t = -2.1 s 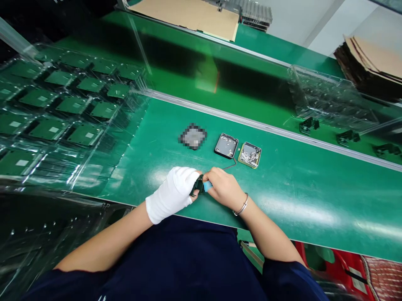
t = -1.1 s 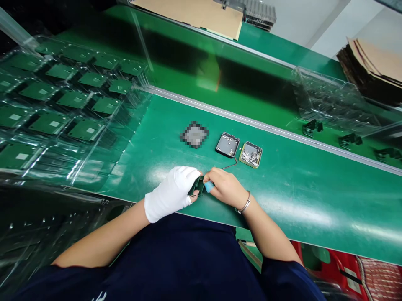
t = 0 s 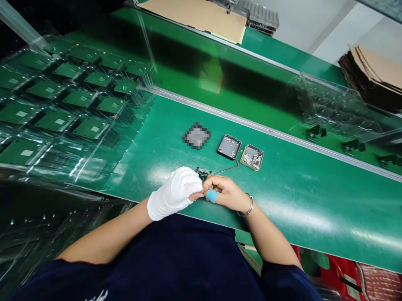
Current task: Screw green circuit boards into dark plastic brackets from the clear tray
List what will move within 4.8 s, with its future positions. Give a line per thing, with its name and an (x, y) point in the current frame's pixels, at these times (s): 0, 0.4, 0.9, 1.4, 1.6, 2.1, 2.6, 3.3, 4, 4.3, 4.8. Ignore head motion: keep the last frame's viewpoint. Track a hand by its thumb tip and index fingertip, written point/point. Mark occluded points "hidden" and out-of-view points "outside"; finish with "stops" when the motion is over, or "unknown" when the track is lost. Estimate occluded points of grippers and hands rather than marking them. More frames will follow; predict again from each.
green circuit board and dark bracket assembly: (201, 175) (200, 178) (200, 184) (199, 182) (196, 186) (197, 193) (198, 182) (192, 178) (193, 176) (198, 180) (199, 187)
L-shaped hex key: (227, 169) (227, 169) (227, 169) (227, 169) (227, 169) (227, 169) (226, 169) (206, 174) (210, 174) (224, 169) (224, 169)
left hand: (205, 192)/(199, 194) (201, 189)/(201, 167) (201, 187)/(204, 175) (201, 188)/(203, 173) (198, 185)/(200, 176) (194, 185)/(193, 189) (198, 186)/(196, 163) (189, 187)/(191, 170) (190, 186)/(190, 169) (196, 197)/(194, 170) (201, 193)/(202, 181)
right hand: (203, 193)/(205, 195) (212, 181)/(210, 185) (212, 183)/(206, 182) (209, 178)/(204, 175) (207, 182)/(202, 180) (207, 189)/(200, 187) (216, 176)/(211, 175) (212, 180)/(207, 181) (214, 176)/(209, 176) (208, 177)/(205, 173) (211, 185)/(203, 184)

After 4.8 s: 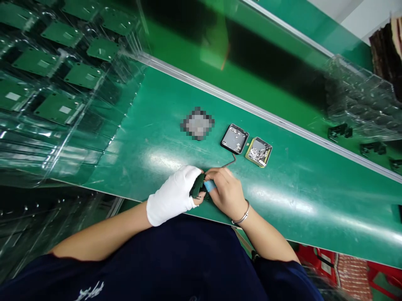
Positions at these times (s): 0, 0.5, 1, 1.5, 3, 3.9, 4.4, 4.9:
green circuit board and dark bracket assembly: (199, 186) (201, 186) (198, 185) (197, 185) (196, 184) (198, 186) (198, 188) (190, 181)
L-shaped hex key: (227, 164) (227, 164) (227, 164) (227, 164) (227, 164) (227, 164) (227, 164) (217, 170)
left hand: (201, 191)/(203, 178) (204, 194)/(201, 175) (196, 183)/(199, 181) (203, 194)/(202, 170) (199, 184)/(200, 178) (200, 189)/(202, 180) (201, 192)/(200, 180) (195, 172)/(191, 153)
right hand: (213, 184)/(204, 182) (211, 183)/(202, 177) (210, 189)/(201, 182) (214, 185)/(203, 179) (212, 186)/(202, 180) (212, 186)/(200, 177) (207, 186)/(200, 178) (229, 169)/(221, 169)

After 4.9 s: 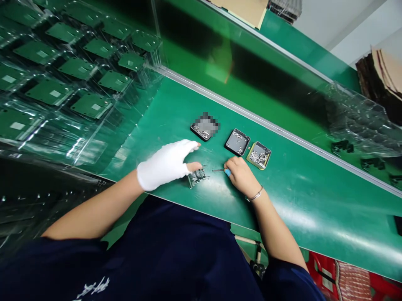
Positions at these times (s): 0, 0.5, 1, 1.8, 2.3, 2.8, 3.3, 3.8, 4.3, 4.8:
L-shaped hex key: (220, 171) (208, 172) (207, 174) (208, 174) (209, 174) stops
left hand: (202, 168)/(199, 152) (192, 185)/(192, 167) stops
right hand: (231, 170)/(224, 170) (219, 173)/(209, 173) (219, 176)/(210, 177) (221, 176)/(209, 178) (221, 177)/(210, 178) (222, 179)/(210, 180) (221, 181)/(210, 181) (220, 180)/(209, 182) (221, 180)/(210, 181) (220, 178)/(210, 177)

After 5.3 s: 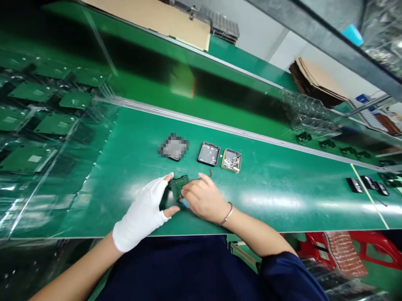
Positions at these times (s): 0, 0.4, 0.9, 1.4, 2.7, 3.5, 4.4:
green circuit board and dark bracket assembly: (178, 189) (184, 197) (184, 197) (184, 197) (184, 197) (184, 197) (242, 125)
L-shaped hex key: (193, 187) (201, 182) stops
left hand: (179, 207)/(172, 177) (179, 202)/(179, 177) (176, 186)/(178, 171) (193, 187)/(186, 198) (180, 184)/(180, 186) (183, 182)/(183, 179) (148, 181)/(147, 175)
right hand: (184, 203)/(179, 198) (240, 174)/(235, 169) (237, 173)/(235, 173) (205, 188)/(194, 188) (190, 184)/(187, 186) (188, 185)/(186, 180) (240, 123)/(244, 118)

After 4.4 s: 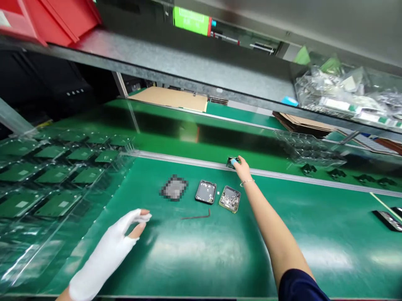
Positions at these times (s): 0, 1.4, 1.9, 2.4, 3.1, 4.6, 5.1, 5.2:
green circuit board and dark bracket assembly: hidden (151, 234) (181, 234) (177, 239) (177, 239) (175, 239) (175, 249) (175, 249)
left hand: (144, 223)/(145, 217) (144, 236)/(163, 230) (163, 205)/(166, 206) (179, 189)/(179, 192) (175, 183)/(174, 187) (180, 252)/(175, 225) (179, 253)/(183, 232) (179, 253)/(182, 232)
right hand: (231, 160)/(235, 156) (173, 246)/(168, 210) (181, 249)/(179, 218) (189, 242)/(185, 218) (193, 231)/(188, 217) (191, 235)/(189, 240) (190, 241)/(184, 244) (190, 241)/(184, 244)

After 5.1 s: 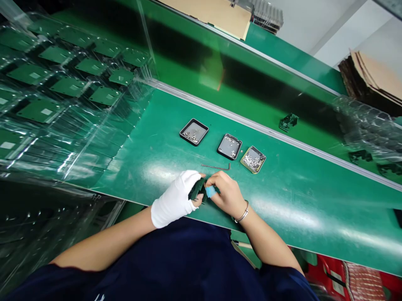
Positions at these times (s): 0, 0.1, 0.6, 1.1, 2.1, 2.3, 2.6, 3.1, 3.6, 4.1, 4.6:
left hand: (200, 192)/(205, 178) (200, 193)/(205, 177) (203, 196)/(204, 179) (202, 184)/(209, 176) (204, 185)/(204, 172) (201, 184)/(200, 170) (197, 183)/(196, 166) (191, 178)/(194, 178) (203, 199)/(192, 202) (199, 188)/(201, 173) (200, 194)/(203, 173)
right hand: (211, 187)/(206, 188) (211, 187)/(206, 188) (211, 187)/(207, 188) (211, 185)/(209, 187) (230, 165)/(226, 162) (243, 162)/(239, 157) (247, 153)/(244, 151) (234, 165)/(227, 165) (203, 199)/(203, 202) (209, 183)/(207, 185) (211, 182)/(202, 178)

